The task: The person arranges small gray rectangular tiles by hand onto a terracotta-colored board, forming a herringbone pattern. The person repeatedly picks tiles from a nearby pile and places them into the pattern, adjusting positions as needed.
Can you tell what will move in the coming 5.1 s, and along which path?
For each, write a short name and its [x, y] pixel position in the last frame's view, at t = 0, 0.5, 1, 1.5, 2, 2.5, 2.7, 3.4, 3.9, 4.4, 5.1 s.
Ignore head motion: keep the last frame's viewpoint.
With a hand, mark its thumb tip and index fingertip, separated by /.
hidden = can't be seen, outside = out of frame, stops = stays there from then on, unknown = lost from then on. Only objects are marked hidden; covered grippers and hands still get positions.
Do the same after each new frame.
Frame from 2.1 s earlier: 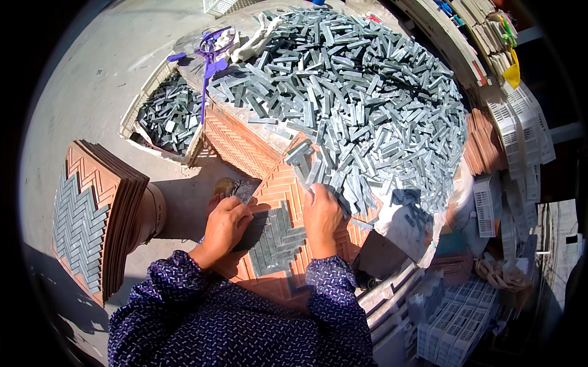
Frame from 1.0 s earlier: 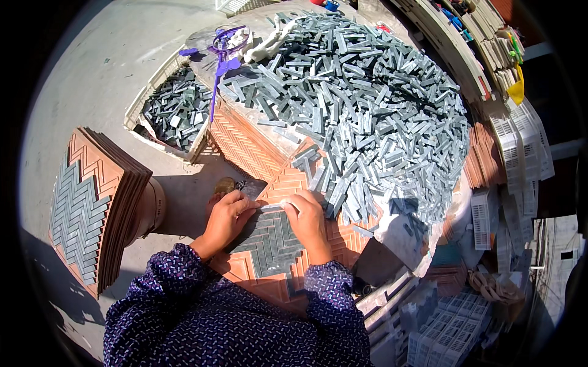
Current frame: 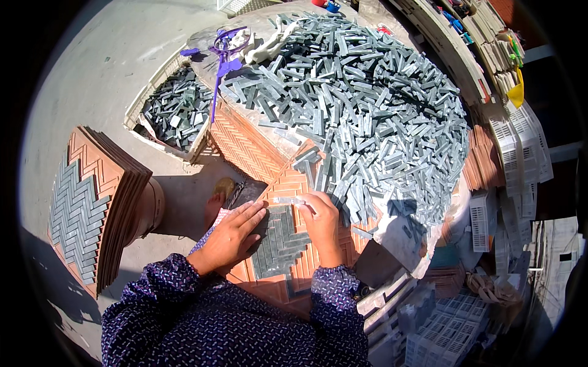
gray rectangular tile: hidden hidden hidden [289, 183] [280, 192] [285, 194] [285, 194] hidden hidden hidden hidden
gray rectangular tile: hidden hidden hidden hidden hidden [319, 177] [315, 181] [287, 186] stops
gray rectangular tile: hidden hidden hidden hidden hidden hidden hidden hidden [311, 167] [298, 181] [289, 176]
left hand: [255, 238]/[264, 210] [252, 217]/[261, 198] [259, 205]/[264, 198] [255, 208]/[264, 199] [265, 200]/[272, 187] [265, 207]/[275, 193] [265, 207]/[275, 191] [275, 192]/[277, 184] [276, 193]/[276, 185] [277, 191]/[276, 181] [280, 182]/[283, 178]
right hand: [300, 205]/[302, 197] [290, 202]/[290, 196] [297, 191]/[298, 187] [302, 187]/[303, 181] [296, 188]/[296, 184] [314, 186]/[326, 187] [317, 189]/[321, 186] [290, 189]/[292, 180] [298, 173]/[314, 164] [312, 187]/[310, 175] [317, 188]/[326, 186]

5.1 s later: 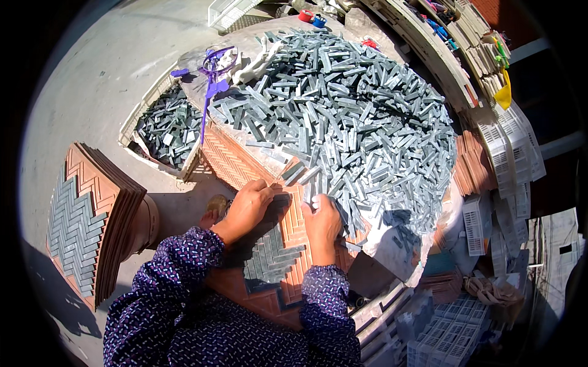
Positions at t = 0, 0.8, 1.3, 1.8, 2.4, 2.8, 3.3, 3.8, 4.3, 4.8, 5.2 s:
gray rectangular tile: [310, 194] [307, 198] [289, 236] hidden hidden hidden hidden hidden hidden hidden hidden
gray rectangular tile: hidden hidden hidden [309, 193] [291, 218] [290, 219] [289, 221] hidden hidden hidden hidden
gray rectangular tile: hidden hidden hidden hidden hidden hidden hidden hidden [319, 224] [295, 214] hidden
left hand: [270, 199]/[272, 195] [255, 208]/[257, 205] [272, 231]/[286, 211] [275, 254]/[288, 228] [274, 254]/[287, 231] [274, 254]/[287, 231] [273, 252]/[285, 232] [279, 247]/[290, 223] [275, 253]/[288, 226] [275, 255]/[289, 229] [282, 244]/[293, 218]
right hand: [306, 204]/[315, 201] [308, 211]/[315, 205] [290, 233]/[292, 228] [308, 203]/[315, 199] [294, 227]/[298, 230] [295, 228]/[297, 228] [290, 228]/[295, 224] [305, 224]/[308, 220] [319, 237]/[328, 234] [294, 225]/[302, 220] [305, 221]/[308, 219]

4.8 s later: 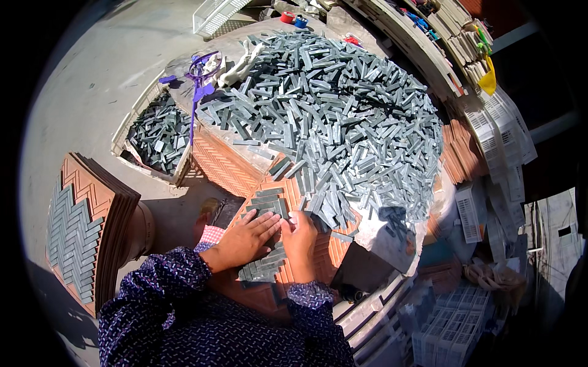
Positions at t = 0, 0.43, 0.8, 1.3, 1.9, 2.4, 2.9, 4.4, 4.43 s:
gray rectangular tile: hidden [300, 203] [300, 205] [292, 199] [286, 202] stops
gray rectangular tile: hidden hidden hidden hidden hidden [305, 202] [295, 235] [300, 233] [300, 233]
left hand: [267, 251]/[279, 224] [273, 239]/[282, 213] [277, 244]/[288, 216] [278, 239]/[286, 214] [272, 238]/[279, 214] [276, 231]/[287, 206] [260, 252]/[272, 227] [268, 253]/[278, 231] [268, 251]/[278, 230]
right hand: [283, 221]/[291, 214] [294, 215]/[297, 213] [296, 214]/[302, 212] [297, 206]/[299, 200] [293, 211]/[292, 208] [303, 212]/[308, 211] [305, 239]/[304, 231] [312, 231]/[310, 226] [311, 230]/[309, 225]

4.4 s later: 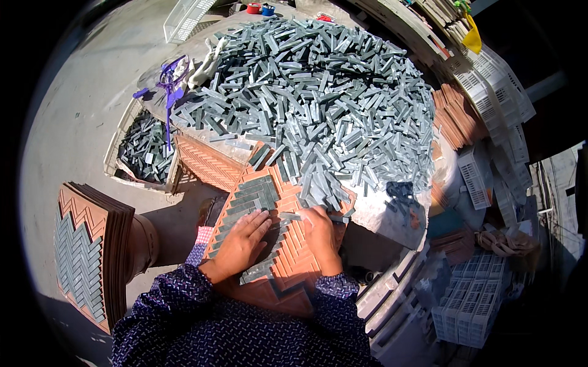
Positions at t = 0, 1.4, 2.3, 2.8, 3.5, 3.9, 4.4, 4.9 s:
gray rectangular tile: hidden hidden [306, 180] [294, 197] [292, 200] [292, 200] [292, 200] hidden
gray rectangular tile: hidden hidden hidden hidden [311, 202] [295, 191] [290, 193] [289, 194]
left hand: [263, 244]/[270, 221] [263, 242]/[271, 216] [278, 241]/[283, 214] [279, 241]/[283, 212] [282, 238]/[284, 206] [283, 236]/[284, 204] [282, 238]/[283, 206] [277, 229]/[283, 201]
right hand: [304, 216]/[302, 211] [298, 211]/[297, 202] [300, 188]/[314, 177] [305, 190]/[306, 188] [314, 207]/[320, 200] [299, 194]/[299, 191] [301, 197]/[297, 191] [296, 197]/[294, 194]

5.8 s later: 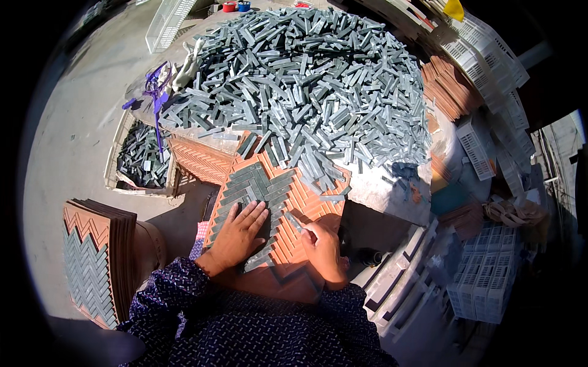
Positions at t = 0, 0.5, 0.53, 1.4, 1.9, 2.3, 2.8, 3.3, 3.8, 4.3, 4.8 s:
gray rectangular tile: [294, 222] [280, 260] [279, 260] hidden hidden hidden hidden hidden hidden hidden hidden
gray rectangular tile: hidden hidden hidden [324, 201] [288, 253] [278, 257] [284, 254] hidden hidden hidden hidden
gray rectangular tile: hidden hidden hidden hidden hidden hidden hidden [296, 217] [282, 249] hidden hidden
gray rectangular tile: hidden hidden hidden hidden hidden hidden hidden hidden hidden [321, 184] [282, 238]
left hand: [262, 241]/[266, 212] [267, 263]/[279, 252] [267, 263]/[279, 252] [265, 265]/[277, 261] [268, 272]/[285, 264] [255, 277]/[270, 263] [265, 274]/[281, 258] [263, 278]/[276, 257] [269, 278]/[280, 252] [275, 282]/[283, 250] [274, 284]/[282, 251]
right hand: [303, 231]/[305, 227] [286, 268]/[290, 268] [286, 269]/[290, 268] [331, 208]/[332, 200] [294, 262]/[296, 255] [288, 265]/[289, 258] [293, 248]/[292, 242] [303, 228]/[305, 219] [289, 254]/[288, 250] [315, 187]/[319, 181] [288, 247]/[290, 240]

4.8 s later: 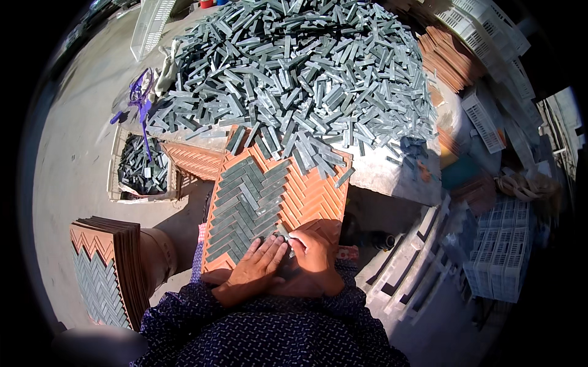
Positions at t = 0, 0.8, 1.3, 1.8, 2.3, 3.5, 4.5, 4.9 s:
gray rectangular tile: hidden [318, 163] [288, 228] [287, 222] [287, 222] hidden hidden hidden
gray rectangular tile: hidden hidden [301, 191] [301, 191] [301, 191] [291, 216] hidden hidden
left hand: [280, 281]/[285, 246] [290, 270]/[292, 236] [281, 279]/[282, 241] [288, 271]/[286, 233] [287, 268]/[287, 234] [291, 256]/[288, 220] [290, 250]/[289, 214] [292, 245]/[289, 209]
right hand: [291, 241]/[292, 234] [313, 170]/[318, 160] [297, 241]/[297, 233] [296, 234]/[296, 224] [295, 234]/[295, 224] [295, 223]/[296, 216] [298, 221]/[302, 209] [296, 215]/[296, 206]

